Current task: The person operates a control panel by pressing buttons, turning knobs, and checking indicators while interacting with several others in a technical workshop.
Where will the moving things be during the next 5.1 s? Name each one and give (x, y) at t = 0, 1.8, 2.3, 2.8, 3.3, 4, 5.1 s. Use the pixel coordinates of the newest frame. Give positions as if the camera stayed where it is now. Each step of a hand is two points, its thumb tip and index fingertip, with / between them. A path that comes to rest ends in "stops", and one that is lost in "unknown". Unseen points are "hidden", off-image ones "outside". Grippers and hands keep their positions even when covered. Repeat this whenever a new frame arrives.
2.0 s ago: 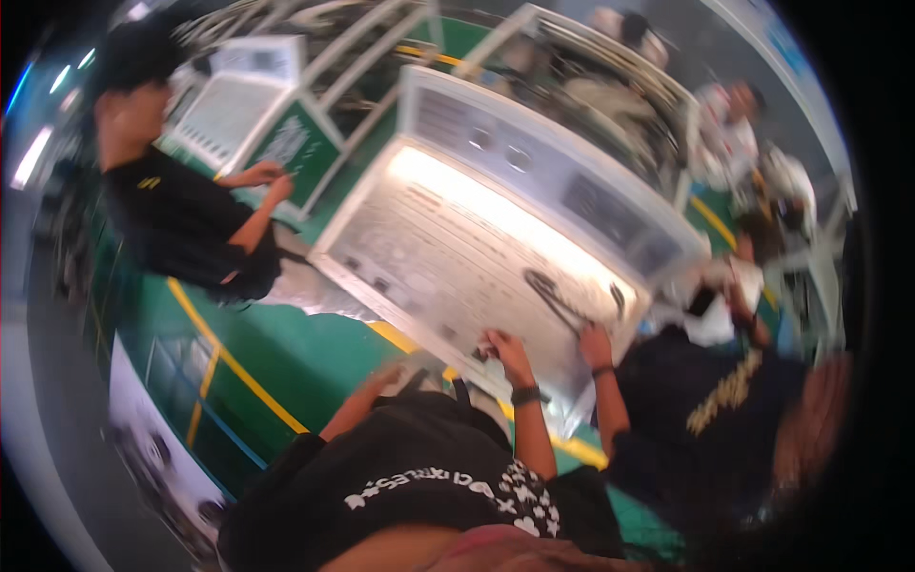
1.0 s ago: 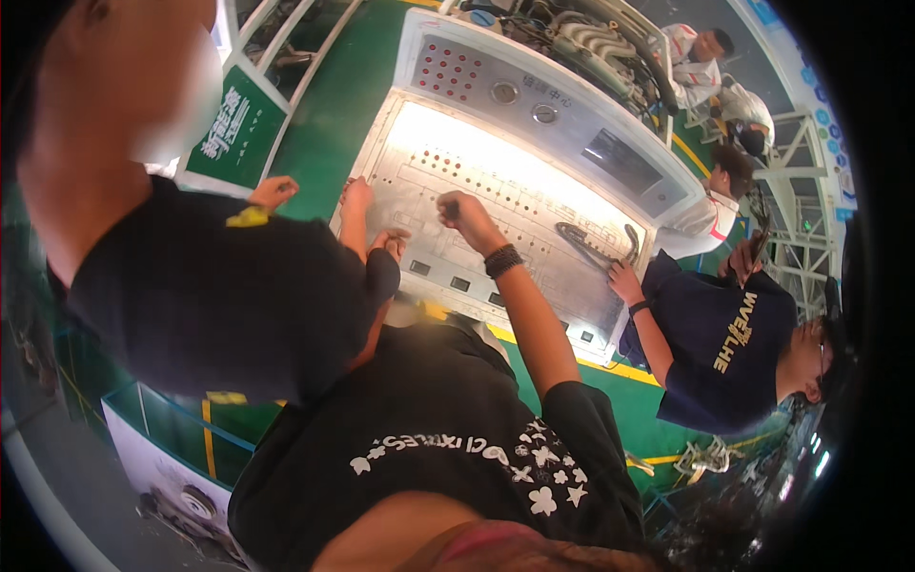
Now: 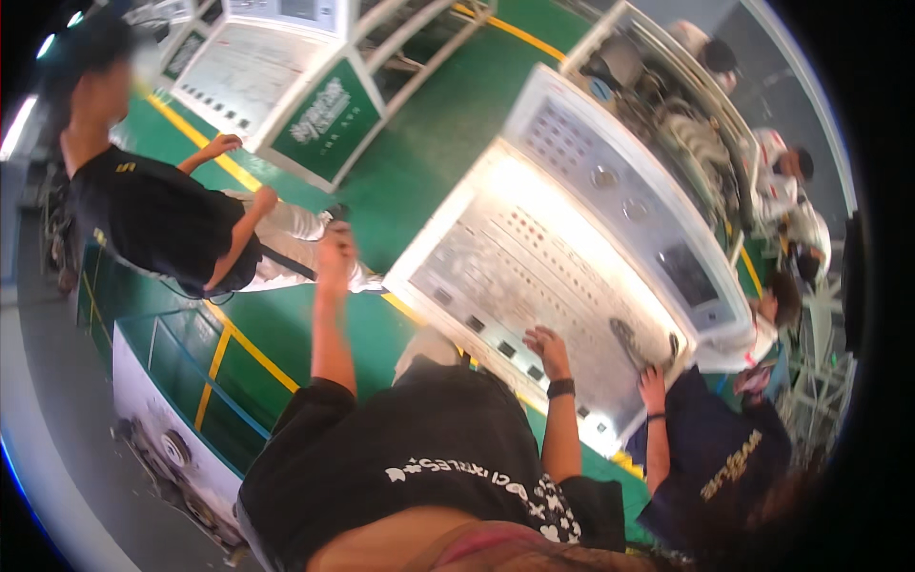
small black knob-like part: hidden hidden (345, 236) (312, 100) (251, 135) (205, 141) hidden
left hand: (341, 234)/(347, 228) (267, 385)/(266, 378) (200, 243)/(204, 240) (243, 126)/(246, 127) (209, 128)/(215, 125) (175, 151)/(180, 150) (140, 195)/(148, 189)
right hand: (539, 329)/(534, 324) (317, 321)/(321, 320) (344, 218)/(341, 221) (316, 91)/(312, 95) (255, 124)/(253, 128) (206, 132)/(204, 137) (140, 157)/(142, 159)

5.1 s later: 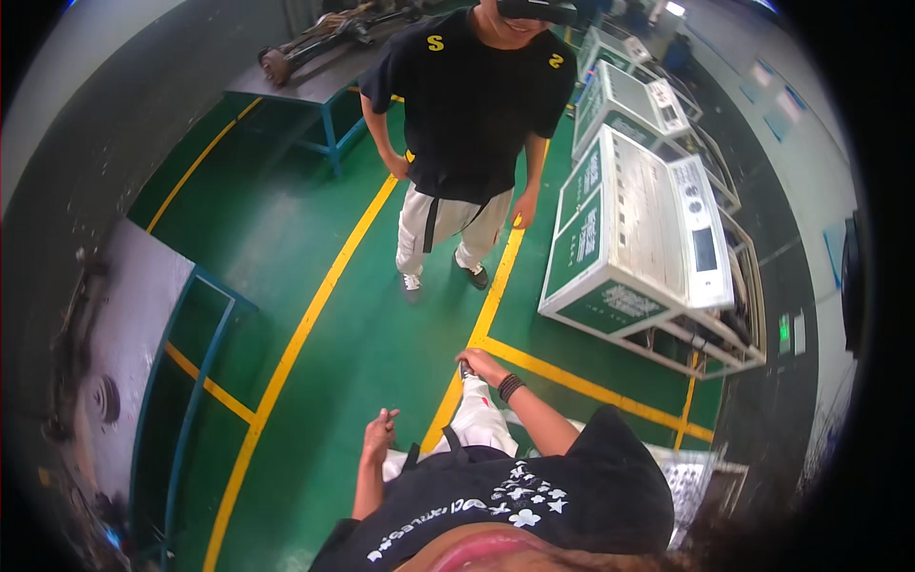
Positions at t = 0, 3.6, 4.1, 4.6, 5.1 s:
left hand: (386, 407)/(400, 412) (677, 532)/(685, 521) outside (553, 560)/(561, 542) (579, 500)/(589, 485)
right hand: (462, 354)/(458, 362) outside outside outside outside

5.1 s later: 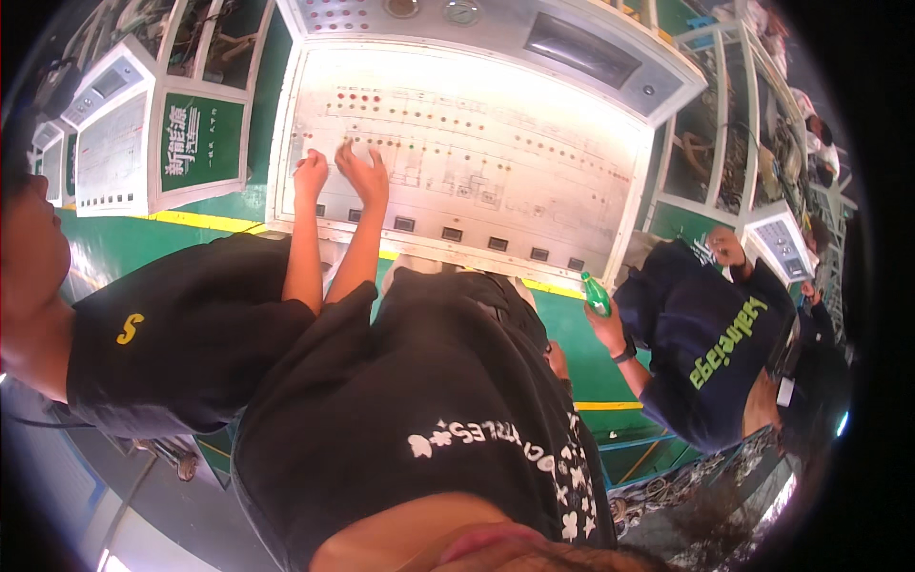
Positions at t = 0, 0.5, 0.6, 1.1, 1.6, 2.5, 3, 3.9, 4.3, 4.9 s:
left hand: (385, 145)/(363, 137) (358, 150)/(349, 130) (358, 162)/(357, 140) (385, 168)/(385, 159) (477, 250)/(480, 245) (441, 151)/(424, 150) (437, 159)/(418, 158) (408, 272)/(414, 276) (396, 296)/(403, 287) (389, 382)/(394, 374)
right hand: (550, 339)/(550, 349) (552, 367)/(551, 378) (549, 364)/(547, 376) (564, 339)/(561, 351) (555, 324)/(550, 334) (555, 364)/(554, 375) (562, 355)/(560, 365) (533, 306)/(533, 315) (480, 292)/(472, 292) (576, 236)/(576, 228)

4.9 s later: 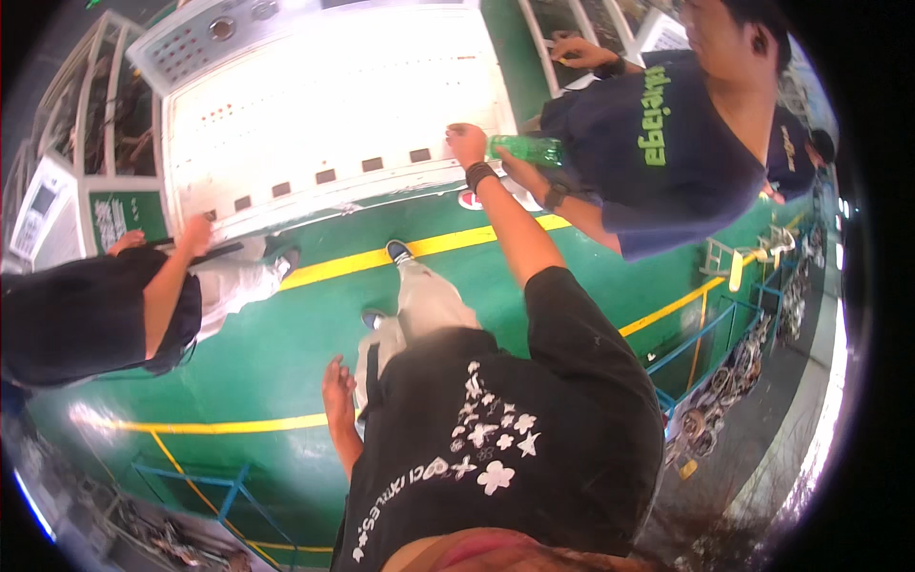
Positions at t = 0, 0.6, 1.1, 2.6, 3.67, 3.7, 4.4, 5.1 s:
left hand: (335, 360)/(342, 353) (329, 416)/(333, 406) (233, 406)/(236, 395) (172, 422)/(181, 423) (308, 477)/(307, 464) (316, 473)/(315, 461) (408, 287)/(413, 288) (290, 323)/(300, 327)
right hand: (456, 130)/(453, 124) (435, 252)/(436, 244) (384, 336)/(385, 338) (182, 444)/(180, 436) (315, 483)/(320, 481) (323, 481)/(328, 479) (488, 307)/(488, 300) (470, 140)/(470, 135)

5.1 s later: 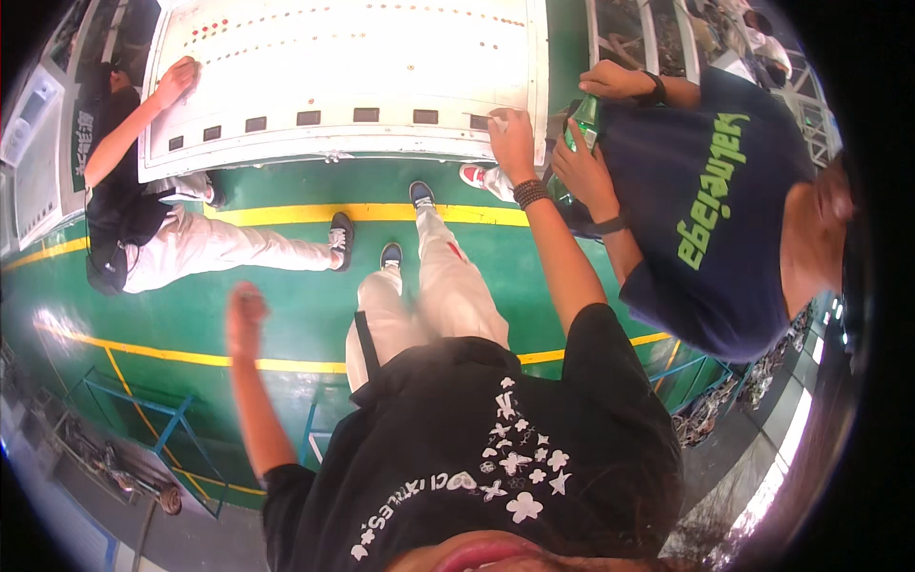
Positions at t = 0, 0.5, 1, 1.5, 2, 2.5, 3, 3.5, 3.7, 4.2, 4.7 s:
left hand: (238, 282)/(248, 289) (370, 301)/(382, 307) (394, 300)/(405, 306) (375, 290)/(386, 290) (366, 288)/(378, 288) (368, 274)/(373, 269) (355, 303)/(353, 296) (368, 332)/(379, 335) (352, 332)/(363, 336) (368, 316)/(378, 321) (370, 290)/(378, 303)
right hand: (495, 117)/(497, 112) (463, 150)/(472, 123) (469, 154)/(473, 122) (454, 136)/(464, 110) (448, 136)/(464, 107) (448, 141)/(459, 120) (459, 135)/(462, 106) (455, 151)/(470, 110) (459, 151)/(472, 108) (456, 145)/(464, 115) (376, 288)/(372, 281)

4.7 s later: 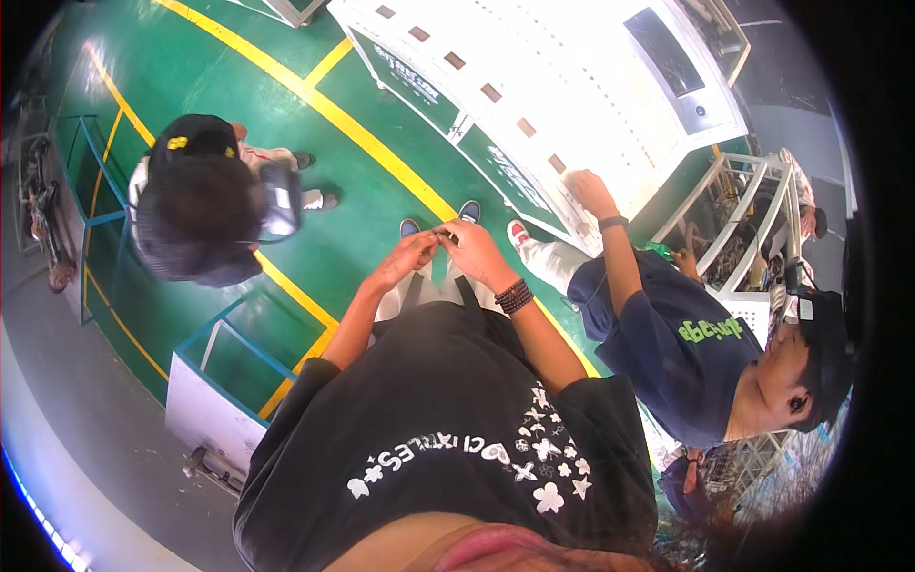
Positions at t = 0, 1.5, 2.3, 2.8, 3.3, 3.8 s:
small black knob-like part: (445, 236) (381, 133) (374, 233) (372, 270) (360, 262) hidden
left hand: (432, 232)/(429, 246) (382, 130)/(389, 122) (408, 231)/(417, 239) (374, 262)/(381, 266) (361, 249)/(369, 254) (341, 247)/(349, 250)
right hand: (442, 233)/(439, 227) (439, 138)/(432, 119) (546, 186)/(570, 178) (540, 208)/(568, 197) (541, 213)/(558, 200) (547, 205)/(574, 185)

